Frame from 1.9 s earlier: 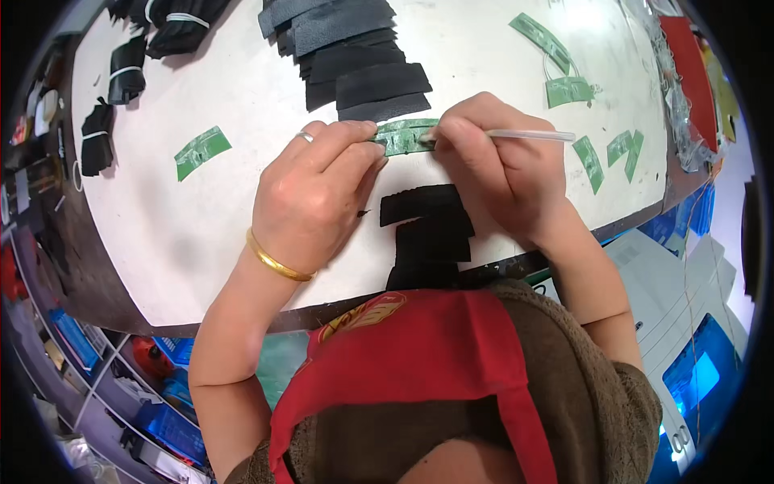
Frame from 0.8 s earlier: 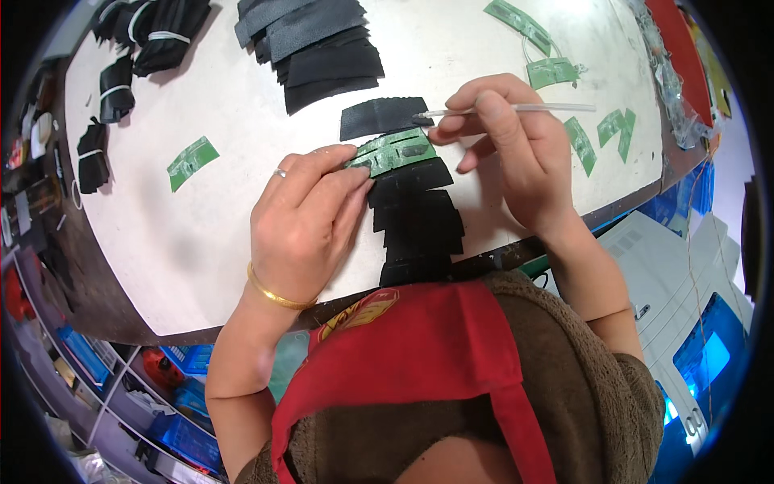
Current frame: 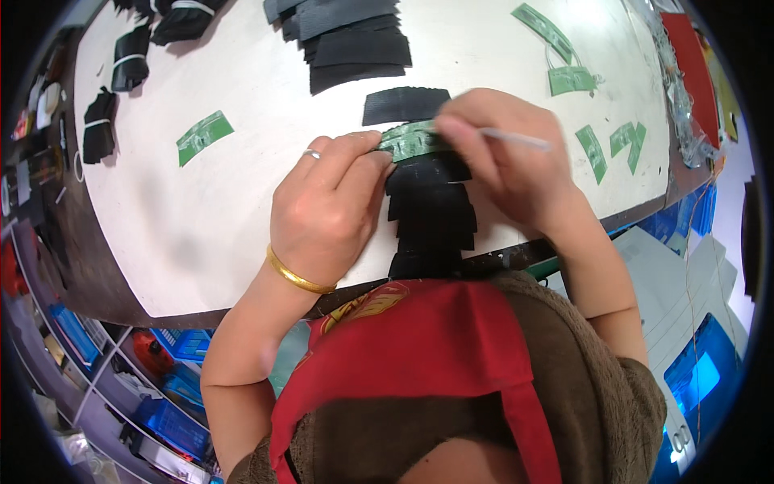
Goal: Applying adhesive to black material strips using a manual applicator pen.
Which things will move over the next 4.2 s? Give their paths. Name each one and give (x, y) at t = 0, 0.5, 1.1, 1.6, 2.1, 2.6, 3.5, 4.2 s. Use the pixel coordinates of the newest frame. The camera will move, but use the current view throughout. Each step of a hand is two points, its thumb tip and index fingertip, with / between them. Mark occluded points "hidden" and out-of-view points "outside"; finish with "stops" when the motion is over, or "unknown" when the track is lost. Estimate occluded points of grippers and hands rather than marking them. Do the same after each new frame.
clear applicator pen: (496, 134) (508, 139) (538, 78) (526, 85) (516, 96) (497, 117) (433, 48) (514, 86)
green slotted template: (414, 142) (414, 140) (413, 110) (412, 108) (413, 106) (412, 106) (421, 142) (407, 112)
black material strip: (405, 104) (405, 104) (405, 104) (434, 107) hidden hidden hidden (421, 148)
black material strip: hidden hidden hidden hidden hidden (358, 72) (360, 77) (422, 110)
left hand: (374, 165)/(383, 155) (375, 167)/(383, 156) (369, 135)/(374, 119) (367, 124)/(375, 110) (375, 124)/(379, 116) (371, 125)/(380, 113) (381, 164)/(385, 152) (370, 141)/(373, 128)
right hand: (431, 126)/(445, 125) (444, 145)/(451, 142) (522, 54)/(482, 73) (493, 68)/(464, 71) (434, 99)/(449, 99) (438, 104)/(450, 106) (396, 55)/(404, 32) (484, 66)/(457, 45)

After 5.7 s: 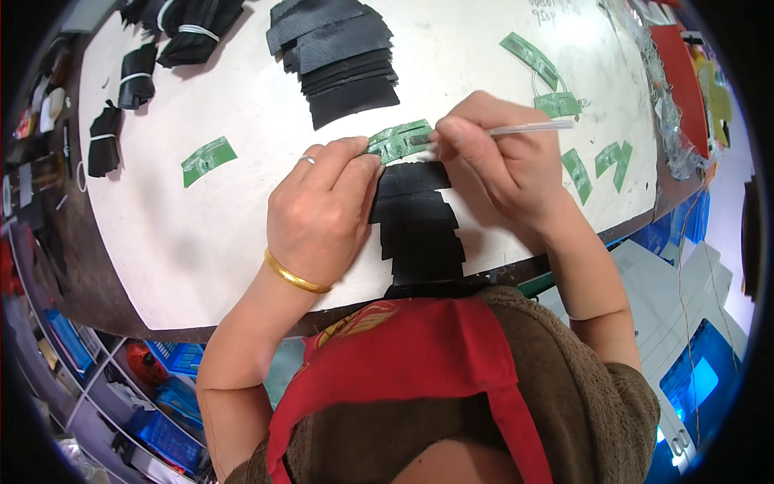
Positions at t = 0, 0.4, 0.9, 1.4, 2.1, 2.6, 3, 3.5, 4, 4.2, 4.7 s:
clear applicator pen: (498, 131) (475, 150) (496, 114) (502, 107) (416, 134) (460, 133) (421, 163) (351, 62) (365, 58) (372, 75) (421, 108)
green slotted template: (400, 142) (419, 183) (395, 141) (394, 138) (375, 155) (389, 137) (375, 149) (374, 138) (385, 138) (390, 154) (412, 169)
black material strip: (354, 106) (385, 140) (411, 136) (410, 132) hidden hidden hidden (414, 187) stops
black material strip: hidden hidden hidden hidden hidden hidden hidden hidden hidden (340, 103) (383, 129)
left hand: (368, 169)/(371, 156) (381, 208)/(385, 198) (365, 176)/(367, 163) (365, 170)/(365, 157) (366, 168)/(366, 157) (367, 167)/(367, 157) (356, 178)/(357, 172) (356, 185)/(357, 153) (364, 166)/(361, 161) (366, 179)/(365, 174) (377, 195)/(380, 187)
right hand: (432, 139)/(433, 138) (425, 146)/(409, 128) (464, 96)/(439, 73) (470, 88)/(438, 69) (366, 145)/(382, 135) (390, 152)/(410, 147) (394, 159)/(405, 153) (352, 89)/(342, 67) (358, 83)/(356, 57) (364, 95)/(363, 70) (420, 130)/(413, 118)

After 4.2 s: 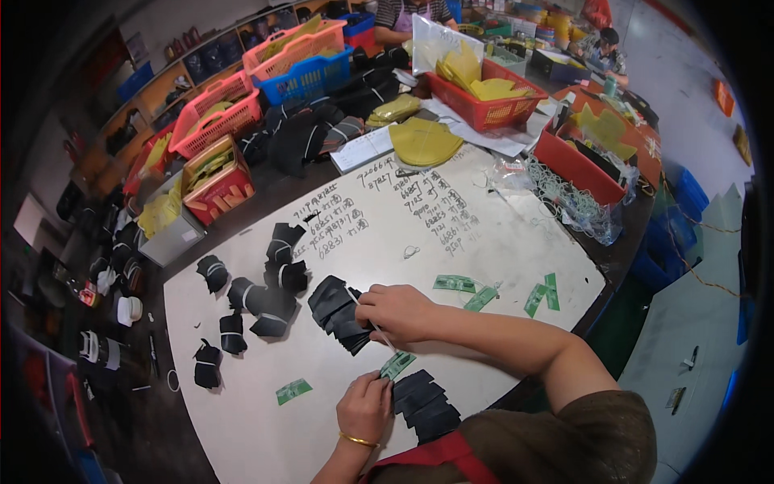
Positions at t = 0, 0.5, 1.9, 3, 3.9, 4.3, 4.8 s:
clear applicator pen: (374, 323) (402, 335) (420, 343) (391, 315) (406, 328) (397, 327) (405, 325)
black material strip: (360, 344) (386, 353) hidden (411, 375) stops
stack of black strips: (351, 332) (351, 332) (351, 332) (369, 336) (373, 345) (375, 341) (366, 331)
right hand: (373, 335)/(367, 322) (407, 347)/(399, 342) (393, 350)/(398, 347) (381, 330)/(379, 314) (405, 344)/(399, 333) (395, 331)/(388, 324) (401, 328)/(391, 323)

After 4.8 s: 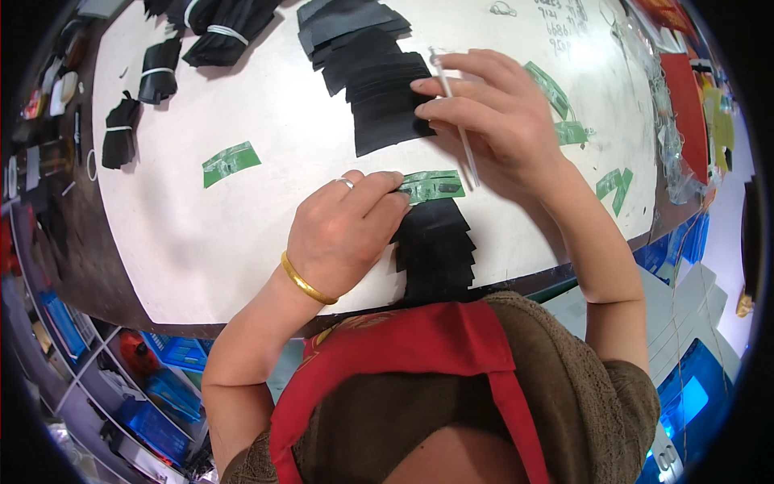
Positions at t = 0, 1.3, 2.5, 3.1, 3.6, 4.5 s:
clear applicator pen: (455, 116) (442, 149) (478, 160) (487, 113) (513, 114) (488, 131)
green slotted template: (429, 186) (386, 158) (408, 154) (412, 154) (407, 149) (399, 146)
black material strip: (394, 133) hidden (425, 187) (425, 187) hidden hidden
black material strip: hidden hidden (394, 115) (430, 152) (427, 145) hidden
left hand: (391, 208)/(398, 200) (379, 178)/(381, 171) (380, 178)/(382, 173) (381, 179)/(383, 172) (372, 174)/(376, 161) (375, 170)/(377, 159)
right hand: (443, 118)/(437, 103) (400, 152)/(405, 156) (423, 151)/(439, 148) (438, 120)/(436, 113) (494, 94)/(458, 115) (434, 128)/(423, 123)

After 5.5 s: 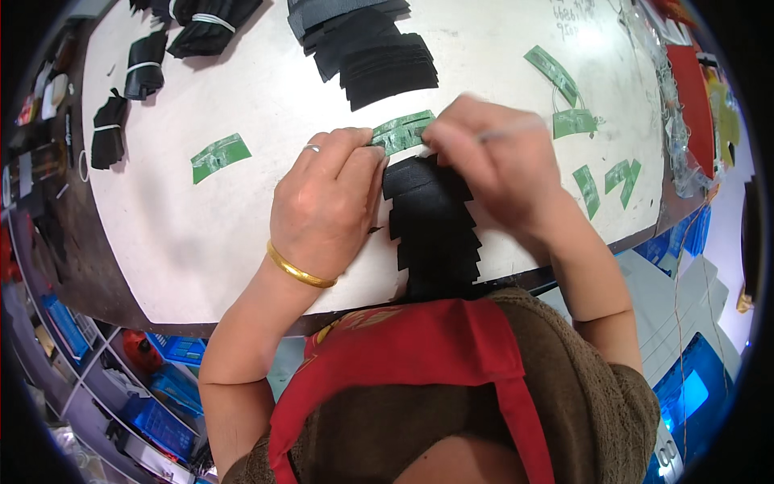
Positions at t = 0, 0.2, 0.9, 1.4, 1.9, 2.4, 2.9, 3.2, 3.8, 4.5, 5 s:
clear applicator pen: (490, 134) (474, 91) (515, 100) (463, 117) (496, 120) (475, 88) (519, 97) (514, 99) (460, 127) (477, 74) (521, 89)
green slotted template: (403, 133) (417, 152) (408, 129) (404, 130) (410, 126) (421, 151) (407, 130) (405, 129) (396, 128) (419, 146) (404, 127)
black material strip: (420, 129) (427, 173) (422, 160) (422, 160) (422, 160) hidden hidden hidden hidden hidden hidden
black material strip: (393, 90) (385, 98) (428, 127) (428, 125) (428, 123) (429, 173) (413, 164) (413, 164) (413, 164) hidden hidden
black material strip: hidden hidden hidden hidden (393, 86) (386, 106) (423, 130) (421, 130) (423, 148) (424, 170) (413, 165)
black material strip: hidden hidden hidden hidden hidden hidden hidden hidden (390, 81) (381, 79) (424, 124)
left hand: (375, 160)/(376, 149) (382, 173)/(384, 163) (370, 151)/(374, 139) (376, 152)/(378, 140) (376, 151)/(380, 139) (382, 171)/(384, 161) (365, 150)/(371, 137) (363, 148)/(368, 136) (374, 147)/(376, 138) (381, 163)/(383, 155) (363, 152)/(368, 138)
right hand: (426, 131)/(436, 133) (429, 86)/(421, 98) (499, 76)/(462, 87) (413, 108)/(431, 103) (430, 121)/(447, 118) (437, 78)/(429, 98) (499, 74)/(461, 95) (490, 80)/(455, 93) (400, 129)/(419, 120) (437, 70)/(430, 85) (500, 68)/(461, 89)

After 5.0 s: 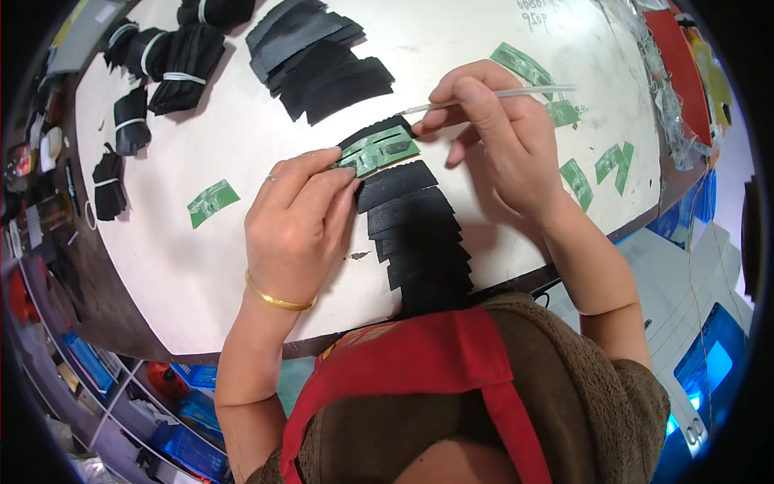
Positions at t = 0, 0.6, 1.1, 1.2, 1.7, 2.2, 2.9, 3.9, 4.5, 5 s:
clear applicator pen: (486, 96) (477, 124) (426, 161) (430, 185) (472, 134) (429, 169) (453, 92) (482, 88) (463, 126) (440, 157)
green slotted template: (379, 151) (380, 151) (365, 151) (375, 150) (380, 151) (368, 151) (393, 189) (394, 159) (387, 155) (387, 151)
black material strip: (397, 146) hidden hidden hidden (395, 152) (397, 160) (400, 171) (410, 184) stops
black material strip: (375, 129) (375, 129) (375, 129) (375, 129) (375, 129) (375, 129) (387, 148) (405, 133) hidden hidden
left hand: (343, 182)/(344, 168) (347, 176)/(347, 165) (348, 178)/(350, 167) (347, 178)/(348, 165) (350, 178)/(350, 167) (349, 176)/(349, 165) (358, 208)/(356, 201) (364, 194)/(365, 184) (375, 186)/(373, 179) (372, 189)/(374, 178)
right hand: (459, 78)/(427, 105) (403, 133)/(400, 140) (368, 163)/(390, 155) (372, 174)/(393, 163) (398, 151)/(417, 147) (368, 169)/(384, 159) (415, 79)/(399, 119) (442, 84)/(417, 77) (412, 136)/(406, 135) (389, 172)/(396, 157)

